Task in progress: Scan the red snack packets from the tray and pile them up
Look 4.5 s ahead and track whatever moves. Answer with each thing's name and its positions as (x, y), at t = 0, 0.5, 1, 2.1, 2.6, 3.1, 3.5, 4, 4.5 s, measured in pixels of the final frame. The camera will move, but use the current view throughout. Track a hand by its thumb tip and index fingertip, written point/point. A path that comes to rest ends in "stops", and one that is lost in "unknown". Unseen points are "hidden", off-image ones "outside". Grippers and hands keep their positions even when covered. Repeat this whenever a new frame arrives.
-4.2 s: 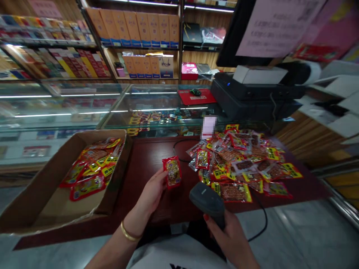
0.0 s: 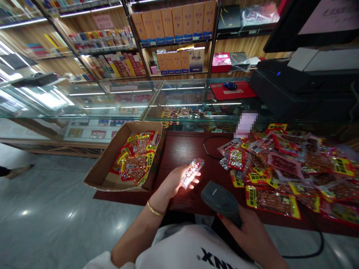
dark gray barcode scanner: (222, 203) (232, 214) (234, 208) hidden hidden (243, 208) (238, 216) (234, 202) (233, 202)
slim clear snack packet: (192, 173) (196, 173) (200, 172) hidden hidden hidden hidden hidden hidden
red snack packet with yellow ends: hidden hidden hidden hidden (130, 161) (187, 164) (197, 165) (200, 168) (204, 170)
left hand: (192, 165)/(199, 170) (196, 165)/(202, 169) (200, 172)/(203, 168) (185, 154)/(190, 147) (135, 164)/(136, 156) (185, 165)/(187, 157) (198, 167)/(197, 162) (202, 170)/(204, 164) (206, 172)/(208, 166)
right hand: (221, 214)/(216, 206) (232, 230)/(224, 214) (235, 224)/(228, 210) unknown

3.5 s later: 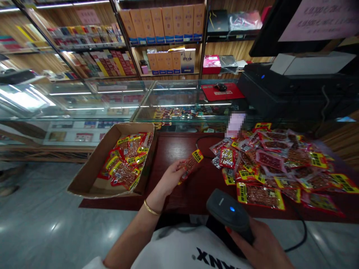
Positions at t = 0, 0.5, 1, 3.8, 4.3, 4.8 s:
dark gray barcode scanner: (230, 214) (226, 200) (225, 200) (244, 204) (255, 214) (249, 211)
red snack packet with yellow ends: (190, 166) (193, 169) (197, 171) hidden hidden hidden
red snack packet with yellow ends: hidden hidden hidden (168, 153) (208, 163) (204, 162)
left hand: (191, 168)/(190, 163) (195, 170)/(197, 165) (199, 172)/(201, 167) (154, 151)/(158, 150) (201, 161)/(202, 157) (198, 160)/(199, 158)
right hand: (230, 227)/(225, 217) (225, 213)/(222, 206) (225, 211)/(222, 206) (240, 218)/(239, 220) (250, 225)/(251, 232) (247, 224)/(246, 230)

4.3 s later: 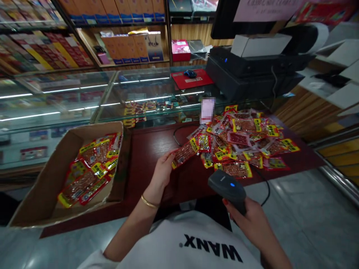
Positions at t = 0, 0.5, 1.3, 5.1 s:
dark gray barcode scanner: (228, 189) (223, 189) (217, 184) hidden
left hand: (177, 153)/(178, 149) (174, 153)/(175, 150) (181, 154)/(183, 151) (91, 171)/(84, 169)
right hand: (224, 200)/(227, 206) (222, 200)/(223, 205) (217, 194)/(215, 192) unknown

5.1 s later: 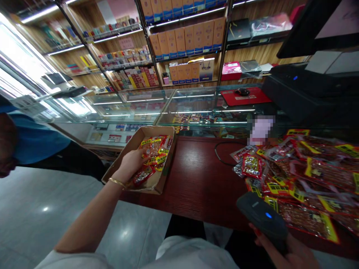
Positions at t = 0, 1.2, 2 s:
red snack packet with yellow ends: (149, 152) (212, 181) (202, 179)
left hand: (149, 158)/(145, 155) (209, 183)/(211, 169) (201, 181)/(207, 174)

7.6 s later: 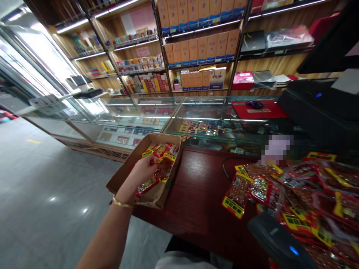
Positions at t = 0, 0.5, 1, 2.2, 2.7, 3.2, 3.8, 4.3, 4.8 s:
dark gray barcode scanner: hidden hidden (287, 259) outside hidden hidden (289, 259) (291, 265) (282, 258)
red snack packet with yellow ends: (162, 167) (172, 157) (211, 195) (258, 183) (266, 182) stops
red snack packet with yellow ends: hidden hidden hidden hidden hidden (151, 164) (199, 162) (217, 192) (211, 186)
left hand: (156, 166)/(155, 167) (166, 167)/(167, 164) (202, 196)/(201, 184) (252, 193)/(252, 178) (164, 163)/(165, 157) (152, 178)/(153, 158) (189, 175)/(193, 165) (219, 198)/(217, 171) (214, 186)/(210, 179)

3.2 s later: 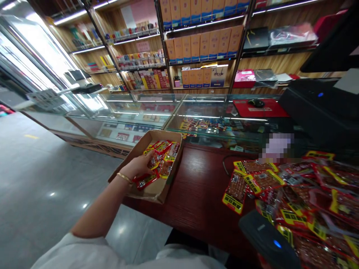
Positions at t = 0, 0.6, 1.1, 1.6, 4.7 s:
red snack packet with yellow ends: (153, 159) (202, 157) (218, 187) (213, 181) hidden
left hand: (154, 172)/(155, 153) (192, 170)/(196, 160) (220, 194)/(219, 168) (215, 182)/(211, 175) (217, 183)/(220, 179)

